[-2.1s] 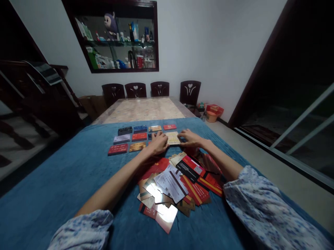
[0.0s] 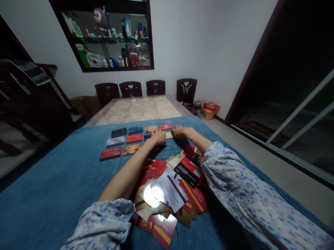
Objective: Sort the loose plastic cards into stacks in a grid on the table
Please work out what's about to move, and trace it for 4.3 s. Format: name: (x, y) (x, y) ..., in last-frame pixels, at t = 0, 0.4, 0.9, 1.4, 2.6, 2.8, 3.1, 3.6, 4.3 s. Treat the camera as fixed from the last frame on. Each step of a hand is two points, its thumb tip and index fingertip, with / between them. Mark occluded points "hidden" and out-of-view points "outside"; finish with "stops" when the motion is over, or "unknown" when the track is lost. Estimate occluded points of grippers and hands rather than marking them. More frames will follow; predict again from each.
left hand: (163, 140)/(165, 137) (163, 140)/(165, 136) (165, 141)/(168, 137) (178, 151)/(184, 145) (205, 174)/(198, 171) (205, 177)/(196, 170) (201, 176)/(195, 168) (195, 174)/(194, 169) (193, 169)/(191, 171)
right hand: (173, 136)/(173, 135) (175, 137)/(172, 133) (182, 134)/(181, 136) (200, 146)/(199, 148) (210, 160)/(203, 159) (210, 163)/(205, 163) (209, 170)/(204, 164) (208, 172)/(204, 165) (210, 169)/(207, 168)

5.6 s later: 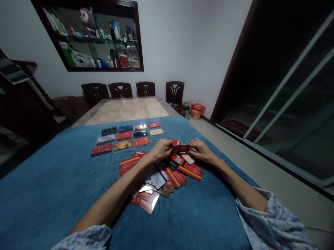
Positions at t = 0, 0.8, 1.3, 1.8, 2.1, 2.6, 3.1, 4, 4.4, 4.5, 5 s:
dark red card with white lettering: (181, 149) (186, 145) (181, 149) (176, 153) (171, 154) (171, 154) (171, 154) (155, 156) (140, 156) (135, 156) (114, 155)
left hand: (169, 148)/(173, 150) (171, 144)/(177, 144) (178, 148)/(181, 144) (168, 151)/(173, 150) (161, 153)/(167, 151) (161, 155)/(167, 149) (165, 159)/(168, 149) (151, 161)/(154, 152) (135, 161)/(139, 152) (131, 162)/(135, 152) (111, 161)/(117, 151)
right hand: (188, 150)/(186, 151) (191, 142)/(184, 139) (183, 148)/(178, 145) (181, 150)/(178, 149) (179, 153)/(175, 150) (176, 160)/(172, 148) (177, 159)/(172, 146) (165, 161)/(162, 151) (149, 161)/(148, 150) (145, 162)/(144, 150) (126, 161)/(127, 150)

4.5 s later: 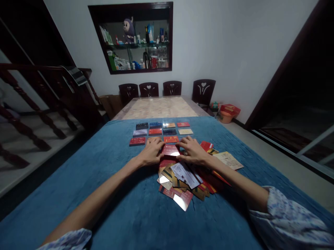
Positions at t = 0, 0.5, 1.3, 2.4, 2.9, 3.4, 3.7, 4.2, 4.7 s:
dark red card with white lettering: (171, 150) (152, 146) (137, 141) stops
left hand: (162, 155)/(166, 147) (145, 151)/(150, 143) (131, 146)/(136, 140) (130, 146)/(134, 144) (131, 145)/(136, 140) (143, 138)/(145, 140) (159, 142)/(160, 145) (181, 148)/(183, 152) (196, 154)/(198, 157)
right hand: (176, 157)/(174, 147) (158, 153)/(158, 143) (144, 147)/(145, 142) (144, 144)/(145, 141) (143, 144)/(145, 139) (162, 134)/(163, 136) (182, 140)/(183, 142) (206, 150)/(207, 152) (215, 153)/(215, 154)

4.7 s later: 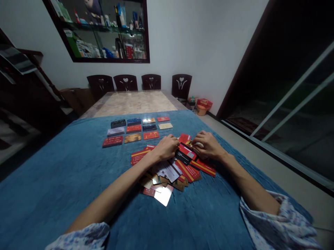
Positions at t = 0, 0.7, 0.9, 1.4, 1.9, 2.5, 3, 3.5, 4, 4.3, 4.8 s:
bright red card with gold emblem: (186, 151) (183, 152) (182, 152) (181, 150) (181, 145) (179, 143) (180, 140) (182, 139) (181, 139) (180, 142) (177, 144)
left hand: (176, 148)/(178, 151) (172, 153)/(175, 153) (170, 153)/(179, 150) (173, 151)/(176, 152) (172, 145)/(174, 149) (171, 140)/(175, 142) (171, 140)/(175, 140) (174, 141)/(177, 140) (173, 139)/(174, 138) (169, 140)/(173, 135) (170, 145)/(174, 140)
right hand: (192, 145)/(192, 146) (186, 155)/(183, 150) (185, 158)/(181, 150) (185, 155)/(181, 152) (187, 145)/(185, 148) (186, 145)/(184, 146) (186, 144)/(185, 143) (184, 145)/(183, 145) (187, 143)/(182, 140) (187, 145)/(182, 139) (186, 144)/(180, 138)

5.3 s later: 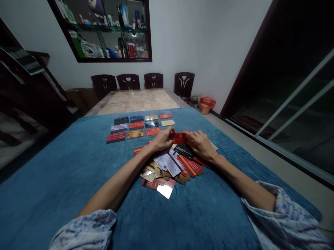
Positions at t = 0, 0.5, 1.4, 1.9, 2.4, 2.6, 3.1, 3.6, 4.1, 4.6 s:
bright red card with gold emblem: (179, 138) (179, 137) (158, 127) (153, 129) stops
left hand: (172, 141)/(175, 135) (172, 141)/(175, 133) (154, 133)/(155, 127) (148, 134)/(149, 130) (148, 137)/(148, 134) (148, 137)/(148, 135) (148, 137)/(150, 135) (149, 136)/(151, 134) (160, 134)/(164, 131) (170, 142)/(175, 140)
right hand: (188, 142)/(182, 133) (185, 143)/(182, 132) (164, 131)/(163, 125) (158, 133)/(157, 129) (159, 135)/(158, 132) (159, 135)/(159, 133) (159, 135)/(159, 133) (159, 132)/(158, 128) (167, 123)/(165, 125) (186, 138)/(185, 139)

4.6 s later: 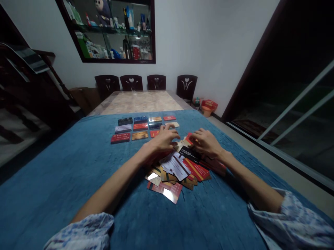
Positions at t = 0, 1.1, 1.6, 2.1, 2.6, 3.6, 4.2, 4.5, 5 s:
black card with white text: (190, 153) (190, 154) (190, 152) (189, 145) (188, 142) (193, 143) (186, 145) (184, 142) (184, 142)
left hand: (175, 144)/(180, 143) (184, 156)/(187, 154) (184, 153)/(185, 153) (178, 145)/(183, 145) (177, 142)/(183, 141) (184, 142)/(188, 140) (177, 144)/(180, 144) (173, 143)/(180, 138) (172, 143)/(179, 138)
right hand: (191, 141)/(190, 142) (193, 161)/(192, 153) (196, 156)/(192, 154) (198, 148)/(195, 149) (196, 145)/(193, 147) (197, 139)/(189, 139) (194, 143)/(189, 142) (194, 144)/(188, 141) (192, 148)/(187, 139)

